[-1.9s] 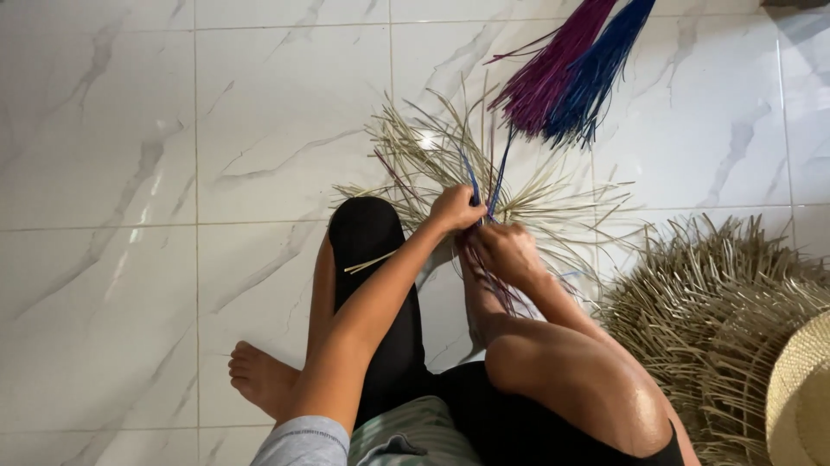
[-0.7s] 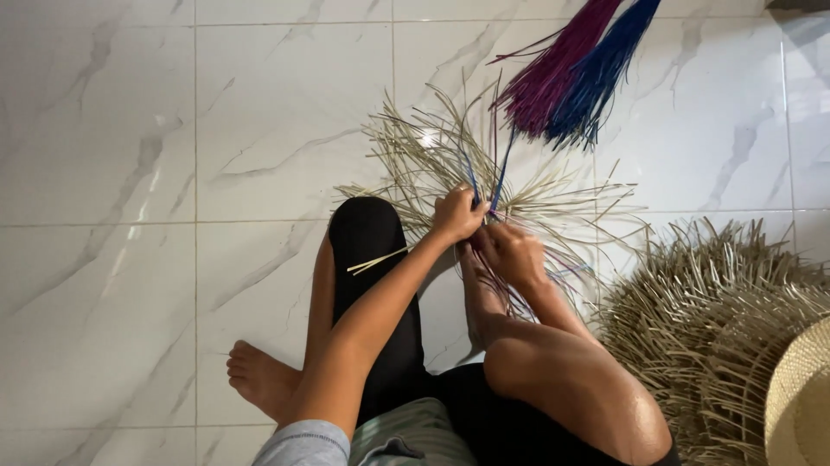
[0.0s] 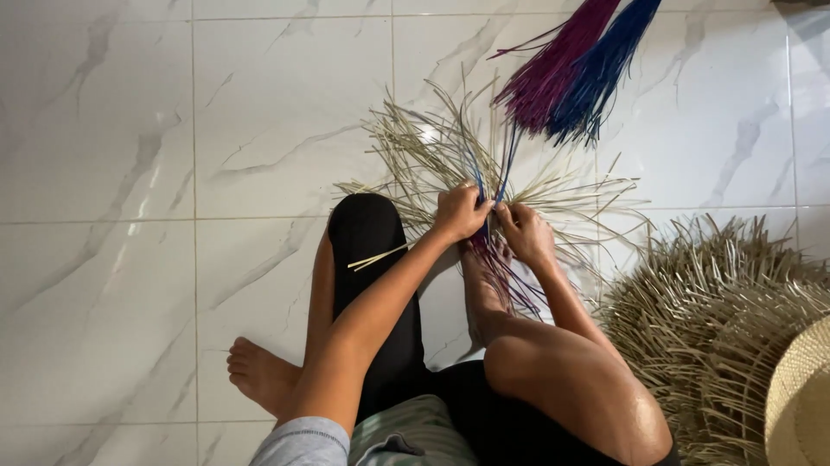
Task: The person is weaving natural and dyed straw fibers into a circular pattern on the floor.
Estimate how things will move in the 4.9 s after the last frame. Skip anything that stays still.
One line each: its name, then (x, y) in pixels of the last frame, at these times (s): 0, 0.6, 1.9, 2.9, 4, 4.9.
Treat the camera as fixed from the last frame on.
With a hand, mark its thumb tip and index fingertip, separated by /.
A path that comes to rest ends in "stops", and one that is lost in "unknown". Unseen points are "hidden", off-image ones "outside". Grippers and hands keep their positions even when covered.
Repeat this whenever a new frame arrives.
left hand: (490, 204)/(477, 206) (490, 193)/(489, 179) (480, 213)/(479, 209) (477, 214)/(479, 210) (487, 205)/(478, 211) (488, 203)/(488, 201)
right hand: (497, 208)/(504, 222) (502, 206)/(498, 218) (497, 212)/(507, 217) (486, 211)/(491, 208) (477, 204)/(490, 200) (488, 212)/(495, 215)

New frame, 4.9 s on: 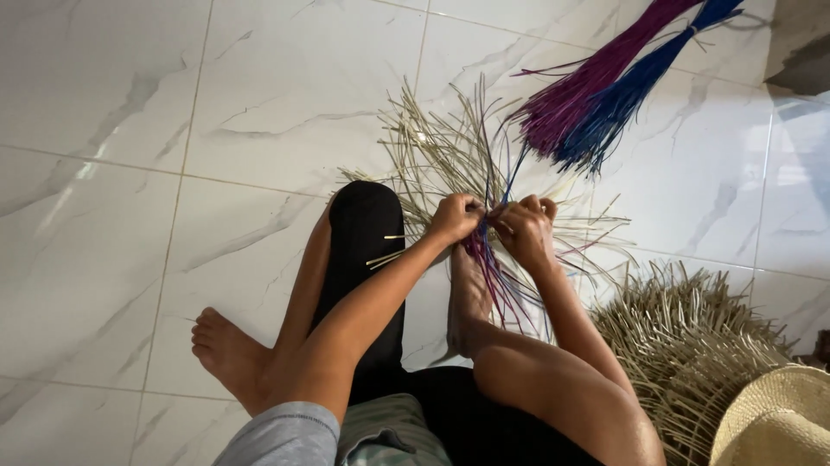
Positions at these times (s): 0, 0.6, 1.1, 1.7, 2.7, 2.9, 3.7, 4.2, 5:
left hand: (486, 213)/(485, 211) (488, 212)/(485, 209) (491, 215)/(487, 213) (488, 211)/(485, 210) (493, 214)/(488, 212) (496, 215)/(490, 214) (492, 213)/(484, 215) (490, 216)/(481, 214) (471, 217)/(466, 216)
right hand: (491, 221)/(497, 225) (490, 203)/(495, 192) (496, 222)/(499, 217) (497, 223)/(505, 231) (498, 225)/(503, 221) (502, 226)/(503, 225) (490, 243)/(492, 238) (496, 211)/(503, 201) (481, 220)/(492, 219)

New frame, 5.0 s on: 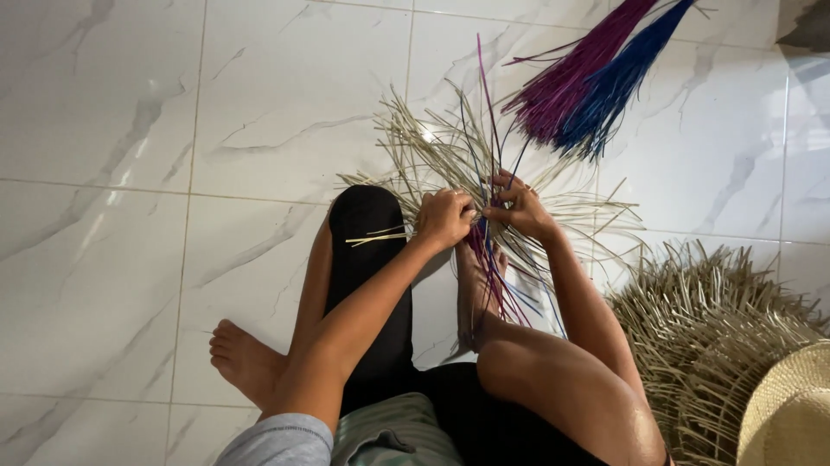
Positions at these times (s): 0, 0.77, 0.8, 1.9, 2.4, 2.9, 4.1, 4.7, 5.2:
straw weaving with natural, blue and purple strands: (484, 216) (482, 218) (482, 218) (493, 216) stops
left hand: (472, 215)/(467, 215) (471, 216)/(467, 216) (472, 216)/(468, 216) (495, 215)/(486, 214) (495, 214)/(488, 213) (503, 219)/(489, 217) (498, 225)/(487, 221) (494, 215)/(481, 216) (496, 215)/(485, 215)
right hand: (480, 217)/(493, 216) (481, 219)/(489, 217) (481, 218)/(489, 217) (486, 192)/(497, 195) (501, 184)/(521, 178) (472, 249)/(491, 246) (480, 188)/(482, 191) (523, 142)/(528, 128) (529, 146)/(523, 126)

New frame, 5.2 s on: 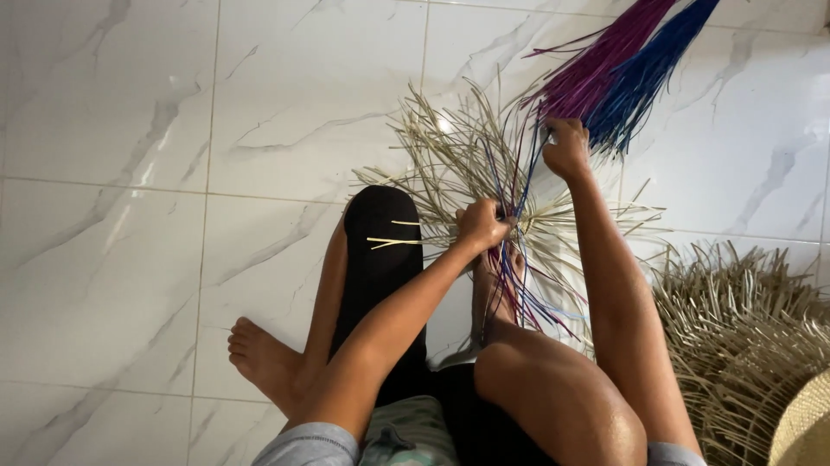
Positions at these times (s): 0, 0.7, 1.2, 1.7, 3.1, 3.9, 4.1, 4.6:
straw weaving with natural, blue and purple strands: (511, 224) (515, 237) (521, 244) stops
single purple straw strand: hidden (537, 185) (528, 211) (512, 200) (604, 209) outside (350, 54) (594, 185)
left hand: (514, 221)/(502, 220) (527, 210)/(518, 221) (462, 258)/(458, 259) (435, 239)/(438, 240) (490, 230)/(490, 231) (208, 116)/(206, 90) (523, 197)/(528, 208) (488, 222)/(495, 228)
right hand: (550, 147)/(544, 126) (519, 231)/(520, 225) (473, 256)/(470, 254) (560, 186)/(562, 179) (514, 211)/(514, 209) (685, 184)/(683, 189) (559, 195)/(557, 197) (569, 172)/(570, 173)

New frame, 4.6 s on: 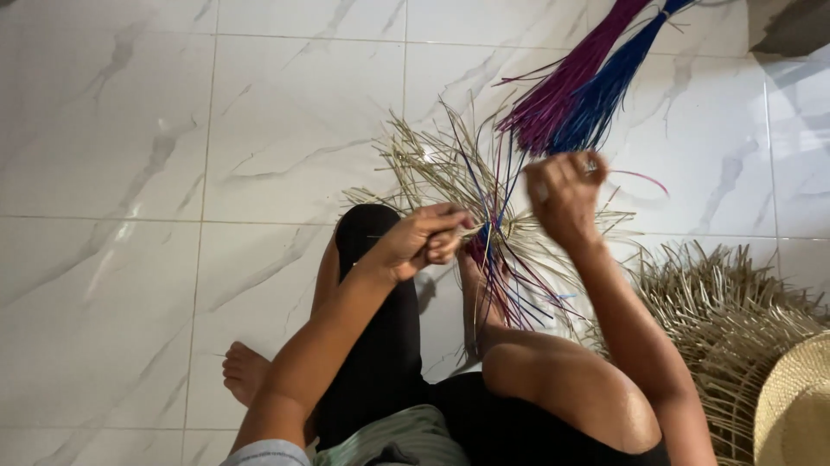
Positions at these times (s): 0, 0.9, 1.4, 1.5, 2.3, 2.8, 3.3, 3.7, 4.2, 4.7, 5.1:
single purple straw strand: (551, 175) (498, 190) (525, 176) (480, 178) (497, 217) (496, 219) (496, 220) (498, 223) (498, 224) hidden hidden
left hand: (459, 213)/(467, 219) (495, 201)/(496, 200) (434, 188)/(436, 187) (408, 169)/(404, 166) (489, 224)/(481, 219) stops
right hand: (531, 168)/(531, 168) (502, 186)/(499, 186) (636, 172)/(631, 180) (597, 205)/(601, 204) (495, 220)/(501, 221) (491, 221)/(496, 217) (499, 222)/(508, 230) (497, 237)/(497, 238) (497, 241)/(495, 238) (515, 198)/(509, 192) (486, 251)/(491, 249)

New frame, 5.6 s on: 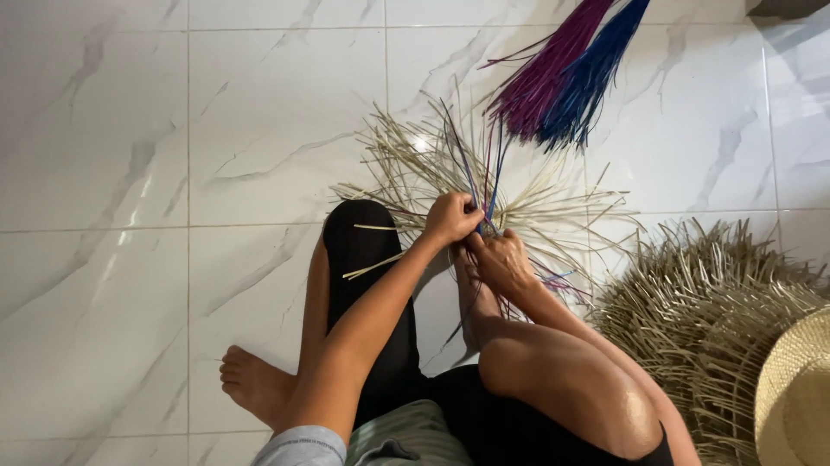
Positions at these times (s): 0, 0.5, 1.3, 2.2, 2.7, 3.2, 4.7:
straw weaving with natural, blue and purple strands: (484, 224) (482, 213) (486, 217) (487, 218) (486, 215) (483, 213) (476, 209)
left hand: (480, 214)/(469, 216) (487, 213)/(477, 212) (488, 212)/(472, 211) (481, 204)/(471, 205) (483, 203)/(471, 203) (477, 196)/(475, 197) (471, 208)/(472, 204)
right hand: (470, 258)/(479, 249) (484, 201)/(489, 196) (471, 224)/(472, 222) (476, 244)/(478, 240) (491, 214)/(490, 230) (490, 213)/(491, 232) (475, 199)/(479, 198)

